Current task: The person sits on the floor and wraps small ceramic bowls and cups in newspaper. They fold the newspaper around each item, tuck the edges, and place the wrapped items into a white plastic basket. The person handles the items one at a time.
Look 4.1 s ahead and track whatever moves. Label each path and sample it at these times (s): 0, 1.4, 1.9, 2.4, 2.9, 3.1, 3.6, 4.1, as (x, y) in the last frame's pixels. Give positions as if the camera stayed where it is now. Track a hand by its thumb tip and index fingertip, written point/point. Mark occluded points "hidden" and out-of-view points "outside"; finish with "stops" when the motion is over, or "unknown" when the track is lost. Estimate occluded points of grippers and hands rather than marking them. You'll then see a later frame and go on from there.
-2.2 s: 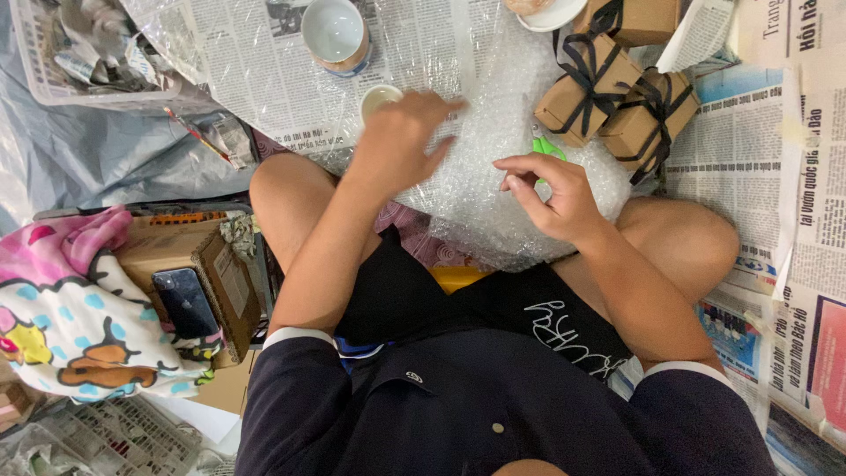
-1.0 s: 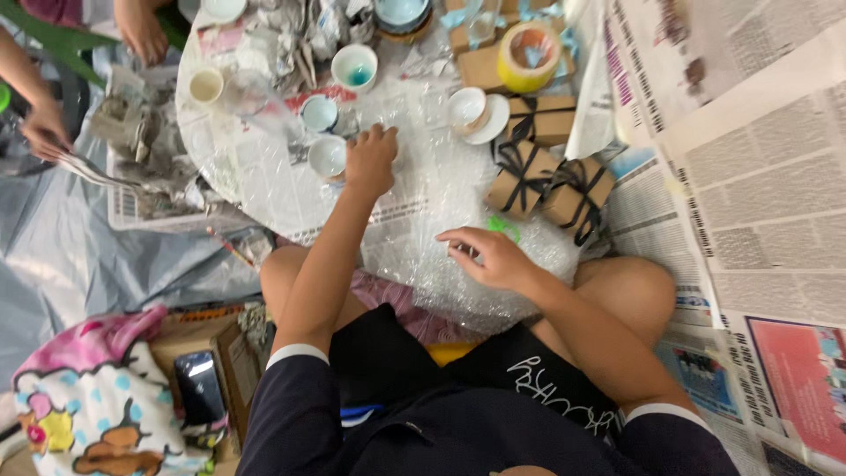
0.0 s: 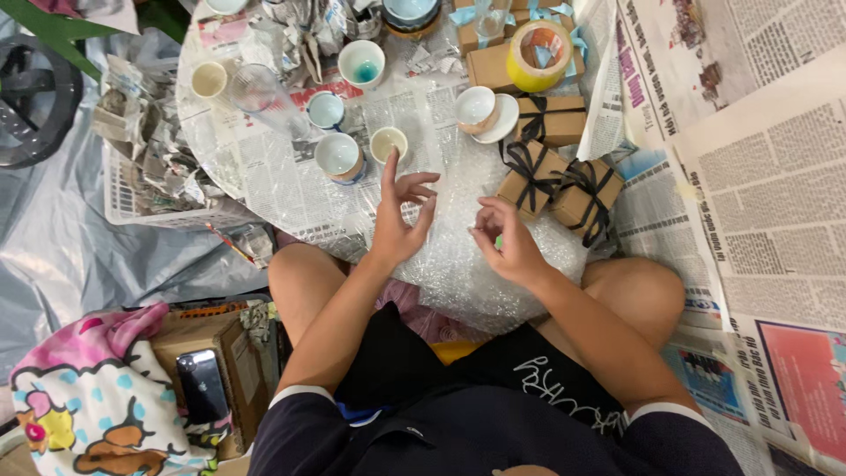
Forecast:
newspaper sheet with blue headline: (361, 20) (361, 20) (343, 33) (402, 45) (438, 218) (439, 209) (480, 204) (494, 203)
left hand: (431, 201)/(392, 148) (430, 196)/(387, 136) (427, 199)/(411, 142) (408, 167)/(420, 153) (441, 223)/(437, 182) (443, 217)/(418, 167) (426, 201)/(434, 187) (420, 194)/(433, 192)
right hand: (472, 235)/(482, 201) (357, 43)/(352, 31) (358, 24)/(347, 19) (446, 76)/(430, 68) (493, 201)/(486, 166) (471, 258)/(492, 153) (508, 181)/(495, 167) (523, 184)/(513, 162)

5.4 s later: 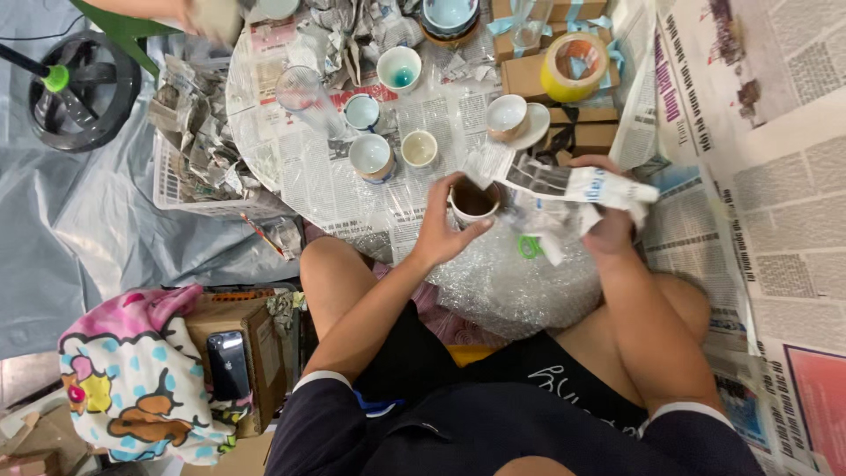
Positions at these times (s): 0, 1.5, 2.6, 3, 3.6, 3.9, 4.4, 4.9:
tall cup with brown interior: (473, 201) (405, 92) (397, 98) stops
newspaper sheet with blue headline: (568, 201) (490, 211) (470, 218) (498, 186) (464, 146) (451, 151) (474, 184) (461, 218)
left hand: (491, 225)/(461, 174) (422, 116)/(386, 75) (436, 189)/(441, 179) (431, 188)/(421, 195) (404, 169)/(408, 166) (415, 174)/(418, 173) (422, 181)/(424, 169) (389, 188)/(393, 189)
right hand: (614, 177)/(580, 162) (494, 239)/(514, 190) (520, 224)/(522, 200) (579, 170)/(603, 141) (519, 186)/(516, 178) (517, 192)/(513, 185) (528, 180)/(527, 178) (552, 197)/(537, 202)

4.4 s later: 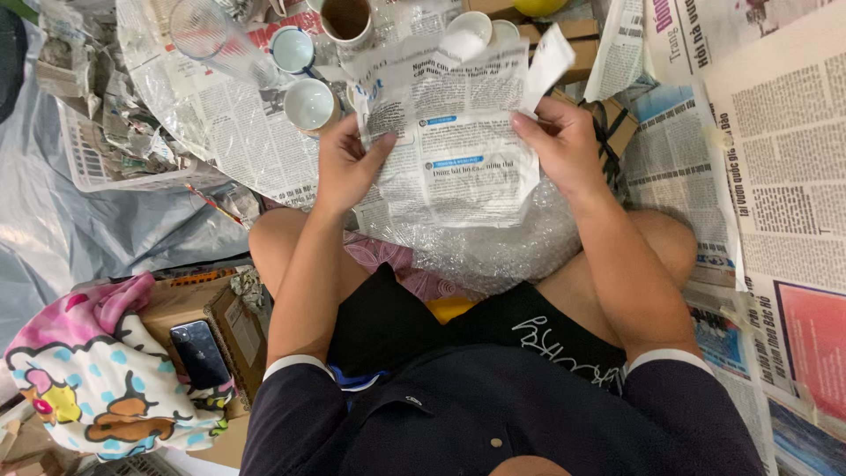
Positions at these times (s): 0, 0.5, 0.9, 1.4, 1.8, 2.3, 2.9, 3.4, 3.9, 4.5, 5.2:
newspaper sheet with blue headline: (452, 132) (441, 176) (442, 165) (455, 158) (453, 148) (448, 170) (448, 157) (446, 178) (468, 126) (438, 118) (446, 132)
left hand: (392, 136)/(393, 121) (354, 149)/(358, 152) (386, 142)/(377, 119) (379, 146)/(361, 112) (385, 147)/(378, 121) (438, 175)/(439, 164) (386, 144)/(382, 136) (434, 181)/(430, 171) (404, 159)/(400, 100) (413, 139)/(416, 129) (417, 147)/(419, 126)
right hand: (514, 120)/(513, 117) (543, 138)/(527, 147) (547, 138)/(529, 142) (516, 133)/(529, 104) (511, 134)/(508, 128) (463, 170)/(460, 159) (512, 134)/(514, 124) (456, 185)/(452, 177) (526, 121)/(524, 114) (485, 151)/(480, 140) (496, 135)/(493, 126)

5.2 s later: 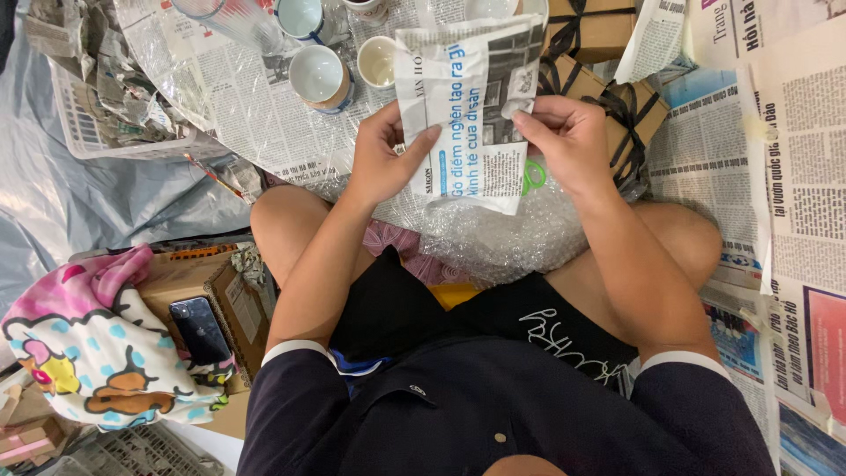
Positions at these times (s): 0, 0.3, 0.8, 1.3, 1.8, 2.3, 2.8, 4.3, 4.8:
newspaper sheet with blue headline: (465, 112) (471, 157) (467, 144) (472, 158) (479, 161) (474, 129) (480, 143) (473, 144) (479, 157)
left hand: (433, 129)/(436, 106) (425, 138)/(436, 125) (397, 136)/(424, 143) (458, 150)/(458, 139) (441, 142)/(440, 133) (445, 128)/(445, 122) (444, 148)/(455, 128) (468, 157)/(470, 133) (447, 157)/(473, 148)
right hand: (520, 117)/(516, 107) (523, 120)/(518, 108) (513, 130)/(514, 114) (486, 155)/(489, 130) (524, 120)/(521, 108) (496, 128)/(494, 115) (498, 140)/(494, 128) (491, 153)/(495, 141) (506, 144)/(498, 120)

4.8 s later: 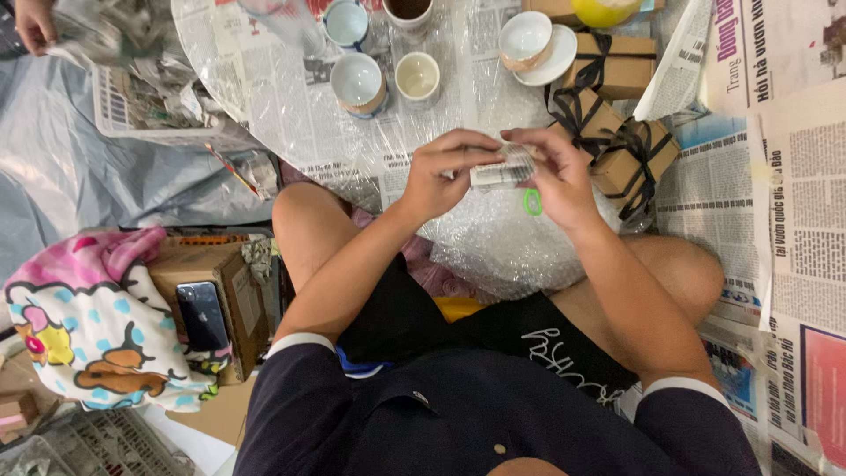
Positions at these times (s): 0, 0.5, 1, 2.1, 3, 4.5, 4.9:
newspaper sheet with blue headline: (502, 168) (501, 161) (503, 161) (483, 257) (458, 258) hidden hidden
left hand: (472, 165)/(500, 157) (478, 165)/(488, 123) (487, 160)/(493, 150) (464, 268)/(471, 247) (443, 258)/(445, 240) (171, 156)/(152, 144) (267, 92)/(268, 67)
right hand: (528, 160)/(523, 137) (515, 166)/(517, 133) (518, 160)/(525, 151) (489, 257)/(490, 243) (480, 261)/(471, 248) (363, 243)/(342, 239) (402, 214)/(375, 205)

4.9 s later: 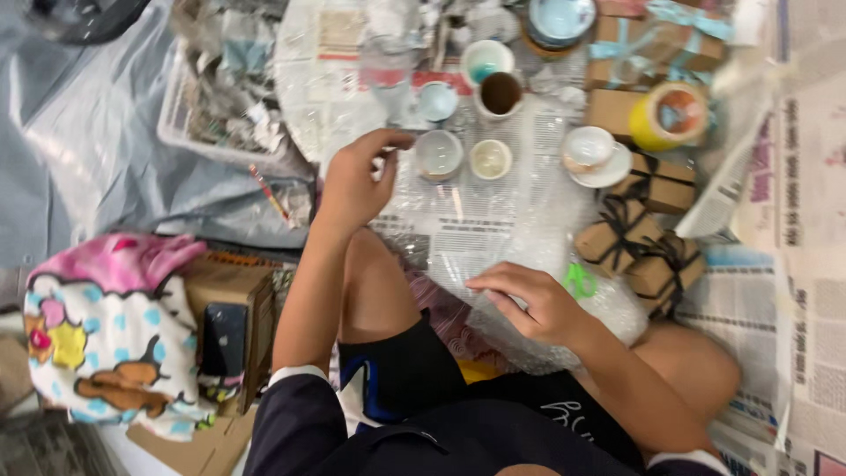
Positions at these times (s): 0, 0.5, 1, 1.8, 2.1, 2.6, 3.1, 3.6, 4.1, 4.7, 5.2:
small newspaper-wrapped bundle: hidden hidden hidden hidden hidden outside (572, 151) (570, 255) (569, 242) (567, 255) (577, 255)
left hand: (394, 156)/(405, 137) (469, 85)/(475, 61) (423, 15)/(410, 5) (410, 12)/outside (414, 49)/outside outside (553, 158)/(559, 155) (554, 276)/(584, 234) (567, 253)/(581, 223) (566, 258)/(570, 247) (548, 259)/(566, 244)
right hand: (492, 295)/(472, 282) (554, 263)/(544, 234) (559, 252)/(553, 214) (548, 254)/(538, 220) (536, 258)/(539, 213) (514, 260)/(532, 209) (585, 257)/(587, 204) (581, 279)/(573, 251) (562, 271)/(569, 240) (550, 273)/(558, 244) (566, 274)/(563, 249)

